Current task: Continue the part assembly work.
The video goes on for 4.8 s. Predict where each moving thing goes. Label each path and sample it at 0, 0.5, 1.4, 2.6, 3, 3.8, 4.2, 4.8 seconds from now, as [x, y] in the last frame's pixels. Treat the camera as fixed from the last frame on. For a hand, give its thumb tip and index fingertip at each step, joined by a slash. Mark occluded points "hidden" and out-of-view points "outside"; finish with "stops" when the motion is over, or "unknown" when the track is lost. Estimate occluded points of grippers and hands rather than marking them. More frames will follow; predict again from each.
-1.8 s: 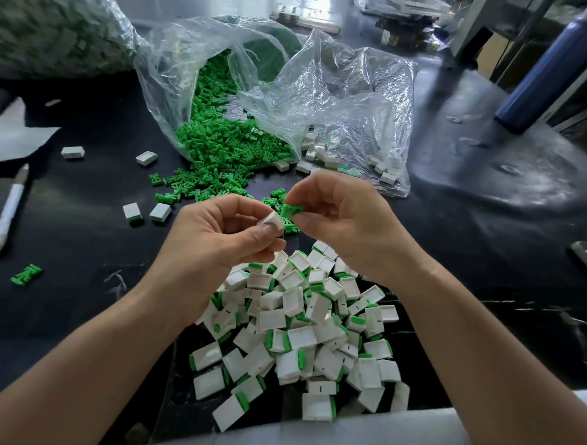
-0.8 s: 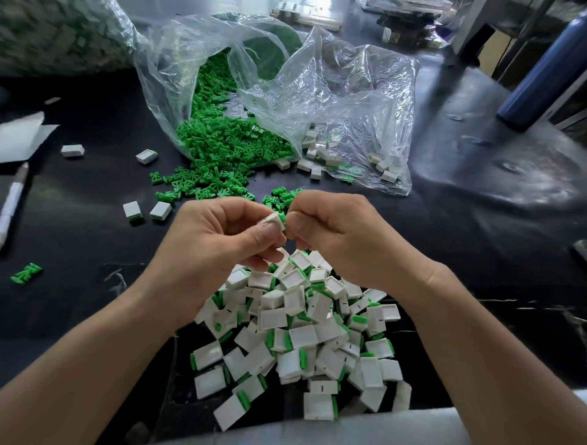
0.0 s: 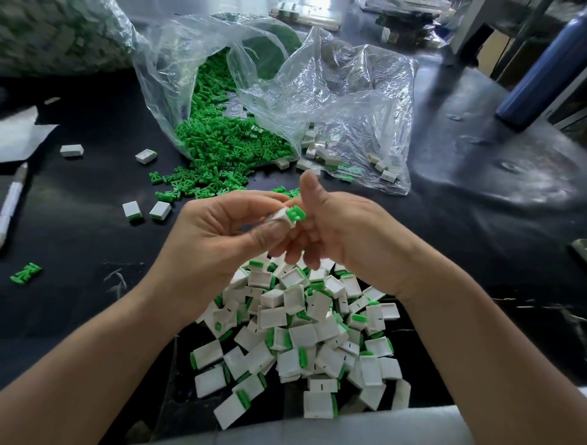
white plastic housing: [281, 218] [279, 214] hidden [279, 226] [279, 234] [261, 246] [261, 246] hidden
green plastic clip: [295, 214] [289, 211] hidden [281, 210] [282, 218] hidden hidden hidden
white plastic housing: [332, 160] [332, 160] [332, 160] [332, 160] [332, 160] [321, 177] [316, 184] [271, 229]
left hand: [289, 234]/[305, 215] [287, 227]/[304, 218] [276, 222]/[293, 213] [285, 223]/[288, 213] [288, 227]/[291, 225] [261, 199]/[270, 207] [272, 212]/[276, 216] [283, 244]/[282, 225]
right hand: [302, 182]/[264, 244] [287, 184]/[261, 246] [267, 199]/[249, 239] [276, 209]/[277, 217] [280, 215]/[286, 226] [338, 160]/[331, 145] [308, 180]/[310, 175] [301, 204]/[298, 207]

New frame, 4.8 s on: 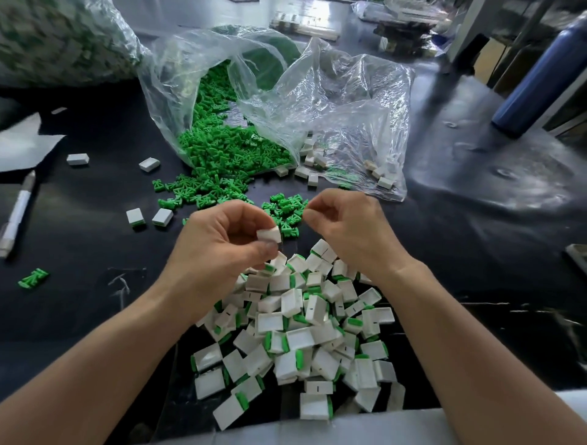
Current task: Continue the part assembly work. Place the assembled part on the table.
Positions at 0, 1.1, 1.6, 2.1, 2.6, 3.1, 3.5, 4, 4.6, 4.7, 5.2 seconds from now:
white plastic housing: [269, 235] [263, 233] [271, 233] [273, 233] [274, 246] [268, 225] [276, 227] [276, 222] [277, 231] [277, 231] hidden
green plastic clip: hidden [291, 217] [282, 224] [283, 230] [283, 245] [281, 222] [286, 225] [286, 220] [277, 225] [277, 224] hidden
left hand: [281, 250]/[280, 231] [280, 241]/[274, 224] [281, 244]/[279, 211] [283, 243]/[282, 211] [286, 256]/[282, 203] [278, 235]/[273, 189] [281, 237]/[276, 188] [285, 231]/[274, 178] [275, 229]/[279, 195] [276, 230]/[282, 197] [275, 229]/[279, 192]
right hand: [299, 210]/[296, 213] [288, 220]/[284, 213] [281, 224]/[279, 214] [279, 227]/[277, 224] [277, 240]/[281, 243] [300, 194]/[280, 231] [280, 197]/[267, 252] [278, 193]/[265, 245] [275, 205]/[271, 249] [275, 206]/[271, 250] [266, 206]/[271, 245]

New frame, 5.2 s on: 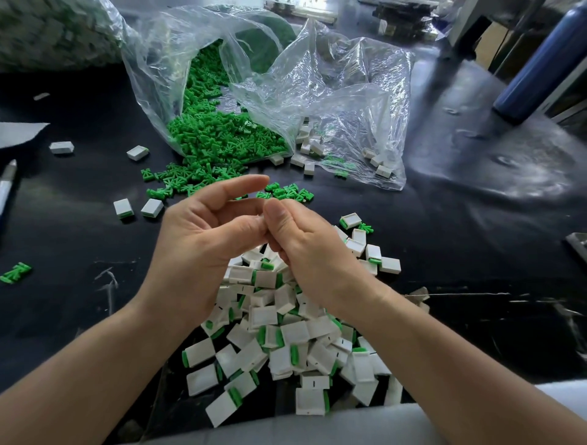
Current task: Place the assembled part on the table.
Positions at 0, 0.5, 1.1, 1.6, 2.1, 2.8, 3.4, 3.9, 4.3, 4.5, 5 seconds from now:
white plastic housing: hidden hidden [270, 220] [261, 242] hidden hidden hidden hidden hidden hidden hidden
green plastic clip: hidden hidden [268, 209] [274, 236] hidden hidden hidden hidden hidden hidden hidden
green plastic clip: hidden hidden hidden hidden hidden hidden [325, 180] [270, 193] [269, 192] [284, 190] [283, 200]
left hand: [268, 220]/[272, 181] [266, 221]/[270, 183] [284, 225]/[268, 175] [277, 216]/[286, 195] [277, 214]/[285, 198] [272, 213]/[277, 199] [276, 224]/[278, 201] [279, 225]/[264, 178] [281, 230]/[264, 178] [274, 235]/[268, 211] [268, 233]/[263, 209]
right hand: [258, 196]/[264, 236] [257, 193]/[263, 234] [268, 182]/[269, 238] [313, 176]/[311, 212] [365, 161]/[355, 152] [329, 175]/[302, 159] [316, 189]/[313, 179] [256, 201]/[261, 191] [266, 193]/[267, 196] [279, 181]/[285, 180] [278, 201]/[282, 197]

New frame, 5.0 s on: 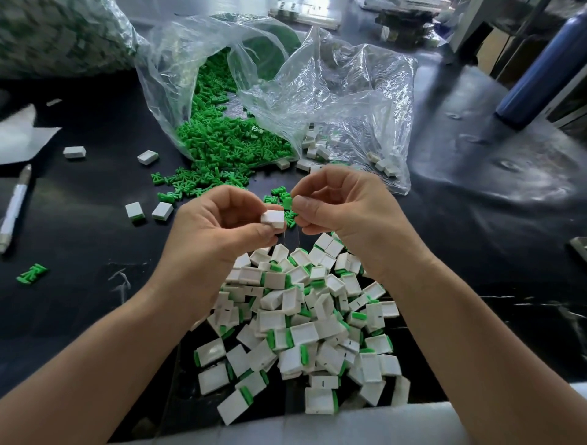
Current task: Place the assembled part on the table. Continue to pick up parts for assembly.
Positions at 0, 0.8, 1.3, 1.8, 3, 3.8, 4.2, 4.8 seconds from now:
green plastic clip: [293, 204] [282, 217] [281, 222] [284, 228] [283, 211] hidden hidden hidden
left hand: [279, 236]/[273, 212] [285, 234]/[280, 212] [286, 236]/[282, 213] [287, 238]/[279, 194] [289, 225]/[272, 171] [276, 223]/[269, 177] [273, 223]/[272, 181] [272, 223]/[275, 183]
right hand: [287, 204]/[292, 200] [280, 218]/[280, 216] [278, 222]/[273, 217] [281, 223]/[286, 233] [274, 184]/[269, 239] [265, 196]/[254, 232] [265, 194]/[271, 233] [267, 194]/[250, 223]

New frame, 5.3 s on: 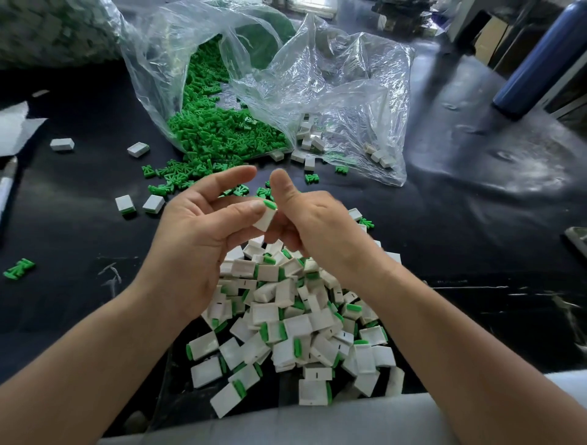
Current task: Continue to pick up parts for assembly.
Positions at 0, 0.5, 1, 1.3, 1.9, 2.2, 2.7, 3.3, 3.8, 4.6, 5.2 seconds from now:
white plastic housing: [264, 217] [292, 228] stops
green plastic clip: [271, 205] [276, 215] [282, 226] stops
white plastic housing: hidden hidden hidden hidden hidden hidden [379, 160] [334, 178] [271, 204] [264, 209] [261, 209]
green plastic clip: [312, 178] [312, 178] [312, 178] [312, 178] [312, 178] [312, 178] [312, 178] [312, 178] hidden hidden [285, 191]
left hand: [261, 207]/[260, 169] [265, 216]/[262, 174] [250, 196]/[252, 173] [251, 196]/[253, 176] [250, 196]/[252, 175] [253, 198]/[254, 179] [254, 199]/[258, 180] [258, 204]/[263, 189] [274, 220]/[269, 186] [268, 215]/[267, 204] [270, 211]/[271, 202]
right hand: [270, 169]/[271, 245] [339, 167]/[337, 176] [353, 171]/[350, 175] [349, 174]/[349, 179] [356, 171]/[354, 175] [359, 149]/[353, 140] [380, 161]/[380, 147] [311, 188]/[312, 183] [265, 208]/[265, 193] [321, 185]/[308, 167] [287, 192]/[290, 183]

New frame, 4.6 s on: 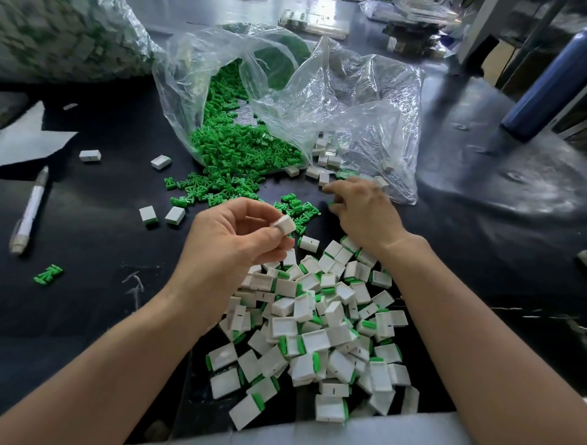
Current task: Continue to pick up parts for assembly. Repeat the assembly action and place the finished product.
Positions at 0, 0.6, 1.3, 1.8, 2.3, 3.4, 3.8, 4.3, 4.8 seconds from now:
white plastic housing: [284, 225] [283, 225] [288, 231] [284, 235] [285, 249] [284, 223] [285, 218] [283, 230] [278, 234]
green plastic clip: hidden [305, 209] [297, 224] [292, 233] [290, 247] [291, 219] [292, 214] [284, 221] hidden
left hand: [287, 230]/[288, 220] [292, 228]/[291, 218] [300, 238]/[300, 227] [294, 242]/[285, 200] [297, 260]/[296, 203] [301, 239]/[285, 183] [294, 226]/[280, 173] [279, 224]/[286, 188] [277, 229]/[284, 191]
right hand: [334, 201]/[322, 183] [306, 209]/[310, 201] [294, 227]/[292, 222] [290, 229]/[295, 242] [289, 241]/[293, 252] [283, 193]/[277, 241] [286, 187]/[272, 247] [277, 201]/[267, 250] [273, 207]/[259, 246]

